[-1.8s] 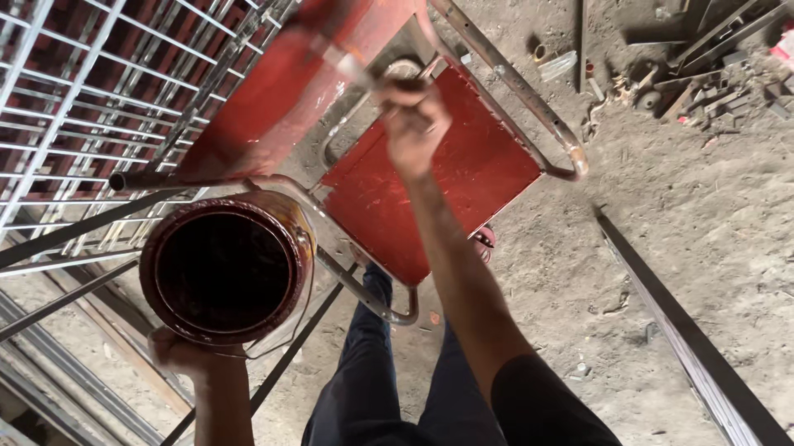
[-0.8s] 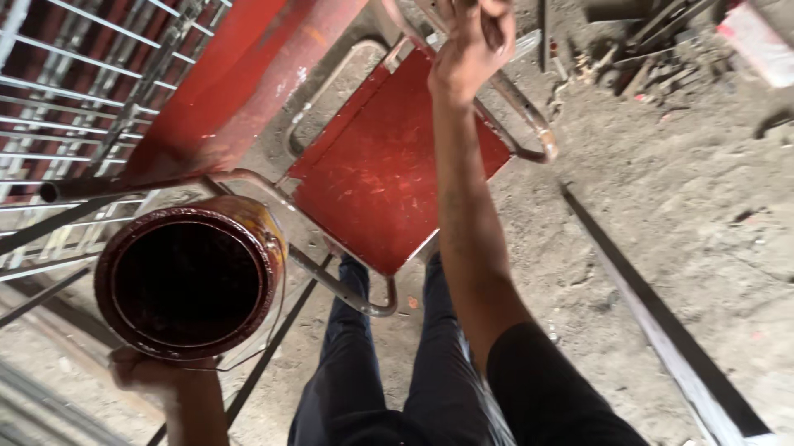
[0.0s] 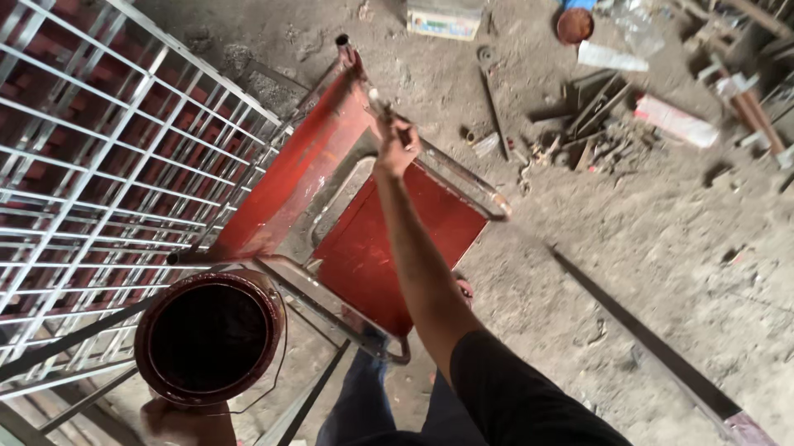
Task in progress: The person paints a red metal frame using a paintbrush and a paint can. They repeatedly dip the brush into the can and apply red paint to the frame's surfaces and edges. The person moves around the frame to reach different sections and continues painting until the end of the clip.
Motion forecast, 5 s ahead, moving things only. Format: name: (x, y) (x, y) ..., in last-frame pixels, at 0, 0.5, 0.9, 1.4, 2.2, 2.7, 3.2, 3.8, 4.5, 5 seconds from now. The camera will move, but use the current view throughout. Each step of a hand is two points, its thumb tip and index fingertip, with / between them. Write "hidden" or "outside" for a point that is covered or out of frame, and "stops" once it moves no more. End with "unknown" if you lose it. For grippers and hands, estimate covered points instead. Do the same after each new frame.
open can of red paint: (210, 334) (221, 322) (226, 328) (228, 327) (230, 318) (221, 321) (223, 325) (230, 333) (181, 365) (242, 339)
paintbrush: (377, 105) (361, 121) (361, 121) (402, 91) (378, 90) (361, 108) (352, 136) (396, 112) (310, 194) (309, 207)
left hand: (160, 394)/(170, 358) (174, 374)/(194, 347) (180, 372)/(198, 349) (184, 368)/(199, 348) (193, 358)/(204, 344) (189, 362)/(199, 351) (194, 367)/(202, 359) (207, 373)/(210, 385) (158, 426)/(157, 434) (202, 393)/(211, 372)
right hand: (390, 119)/(391, 121) (383, 142)/(382, 145) (392, 136)/(387, 137) (422, 121)/(420, 122) (385, 119)/(386, 122) (374, 132)/(375, 132) (379, 151)/(377, 164) (412, 131)/(408, 138) (342, 212)/(337, 211) (340, 218)/(340, 221)

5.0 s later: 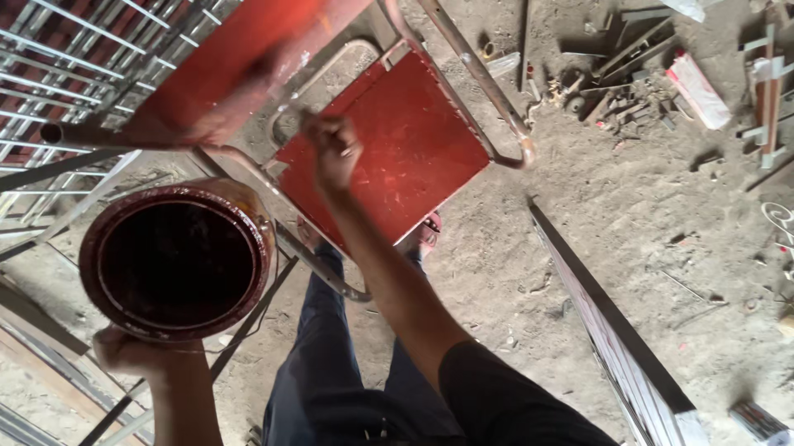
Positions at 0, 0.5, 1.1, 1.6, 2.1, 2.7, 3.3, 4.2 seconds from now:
open can of red paint: (176, 259) (306, 296) (341, 369) (302, 381) (302, 384) (328, 377) (260, 300) (211, 318)
paintbrush: (285, 99) (426, 212) (371, 388) (314, 384) (420, 430) outside (468, 385) (338, 84)
left hand: (117, 322)/(131, 297) (233, 335)/(241, 354) (292, 375)/(291, 389) (232, 379)/(240, 368) (218, 393)/(217, 376) (232, 379)/(233, 381) (158, 336)/(167, 363) (138, 369)/(144, 351)
right hand: (325, 123)/(326, 129) (472, 232)/(476, 222) (397, 386)/(390, 397) (334, 386)/(326, 391) (471, 434)/(488, 435) outside (502, 412)/(508, 416) (362, 124)/(365, 125)

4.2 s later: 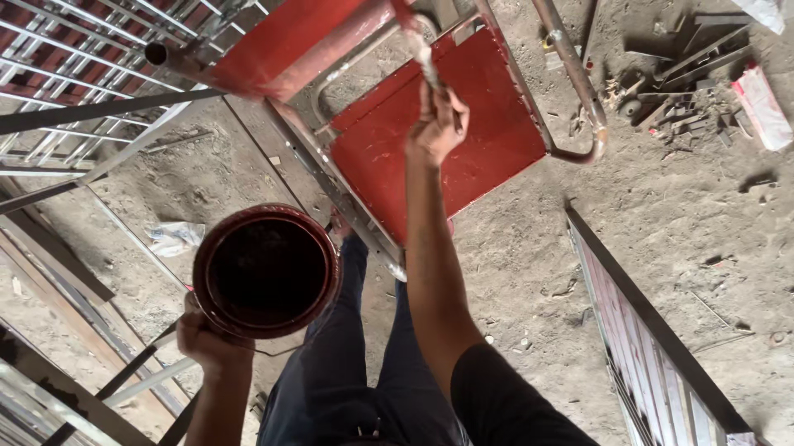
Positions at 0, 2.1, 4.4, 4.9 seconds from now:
paintbrush: (419, 48) hidden (541, 29) (510, 97)
left hand: (195, 310)/(203, 293) (189, 319)/(210, 282) (200, 302)/(217, 263) (195, 305)/(219, 271)

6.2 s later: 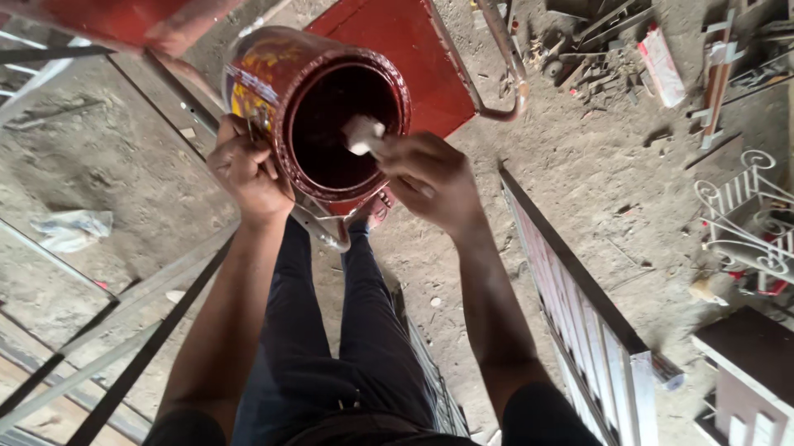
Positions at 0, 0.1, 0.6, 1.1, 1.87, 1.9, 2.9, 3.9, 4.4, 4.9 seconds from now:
open can of red paint: (323, 116) (318, 114) (328, 126) (341, 253) (356, 203) (356, 202) (244, 221) (163, 266) stops
paintbrush: (366, 136) (389, 155) (461, 201) (455, 257) (481, 245) (484, 244) (490, 158) (303, 8) (265, 14) outside
left hand: (259, 146)/(257, 156) (254, 142)/(252, 148) (261, 147)/(258, 151) (238, 272)/(255, 251) (247, 225)/(265, 234) (246, 226)/(266, 235) (142, 281)/(154, 303) (76, 325)/(99, 291) (76, 324)/(102, 285) (81, 325)/(110, 287)
right hand: (383, 168)/(384, 169) (412, 187)/(414, 190) (492, 243)/(499, 250) (529, 249)/(523, 248) (557, 243)/(554, 233) (561, 245)/(558, 234) (544, 190)/(548, 186) (338, 49)/(334, 56) (339, 44)/(317, 46) outside/(382, 0)

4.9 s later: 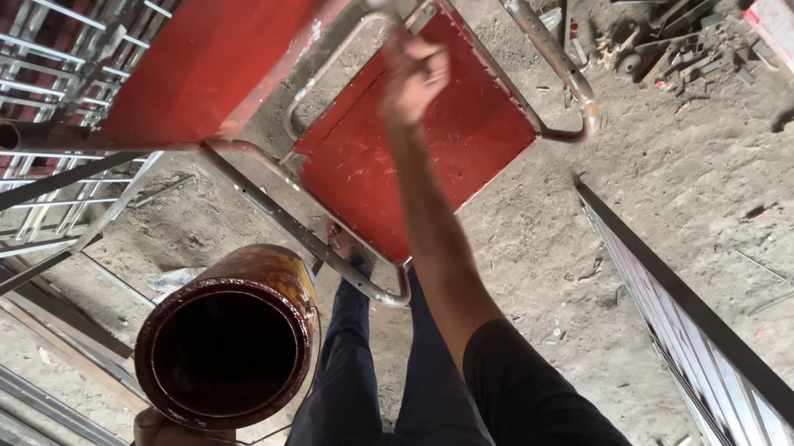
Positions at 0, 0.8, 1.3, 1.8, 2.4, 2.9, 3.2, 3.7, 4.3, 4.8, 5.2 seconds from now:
open can of red paint: (227, 339) (221, 347) (218, 341) (225, 339) (215, 332) (264, 277) (353, 231) (438, 183) (417, 176) (379, 187) (150, 294)
paintbrush: (383, 10) (395, 35) (287, 112) (339, 50) (320, 80) (443, 222) (380, 228) (527, 197) (604, 191) (496, 235) (313, 154)
left hand: (158, 403)/(185, 360) (155, 403)/(172, 359) (170, 397)/(179, 359) (184, 401)/(162, 390) (162, 390)/(170, 378) (176, 357)/(185, 354) (270, 276)/(280, 283) (370, 205)/(374, 223) (358, 200)/(358, 208) (296, 222)/(297, 236) (104, 386)/(121, 387)
right hand: (413, 47)/(409, 51) (418, 51)/(420, 58) (327, 134)/(332, 132) (373, 74)/(379, 79) (347, 103)/(353, 116) (524, 258)/(520, 270) (404, 282)/(396, 279) (564, 191)/(573, 206) (672, 206)/(684, 220) (558, 274)/(576, 279) (354, 162)/(363, 162)

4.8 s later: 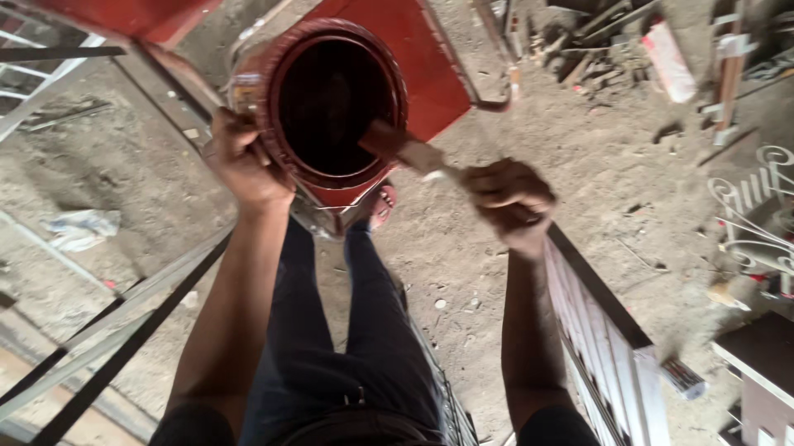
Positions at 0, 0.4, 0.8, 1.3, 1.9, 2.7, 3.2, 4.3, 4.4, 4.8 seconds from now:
open can of red paint: (325, 105) (68, 188) (52, 223) (69, 209) (71, 207) (62, 200) (64, 198) (89, 164) stops
paintbrush: (424, 159) (260, 79) (295, 22) (223, 93) (286, 38) (244, 39) (324, 13) hidden hidden hidden
left hand: (240, 126)/(241, 139) (8, 274)/(28, 276) outside/(5, 307) outside/(20, 259) outside/(34, 256) outside/(0, 245) outside/(5, 240) (20, 226)/(31, 212) (28, 224)/(36, 211) (46, 217)/(45, 209)
right hand: (471, 196)/(484, 197) (301, 95)/(310, 95) (321, 37)/(325, 36) (261, 103)/(269, 104) (325, 61)/(327, 67) (277, 63)/(284, 65) (341, 20)/(347, 21) unknown

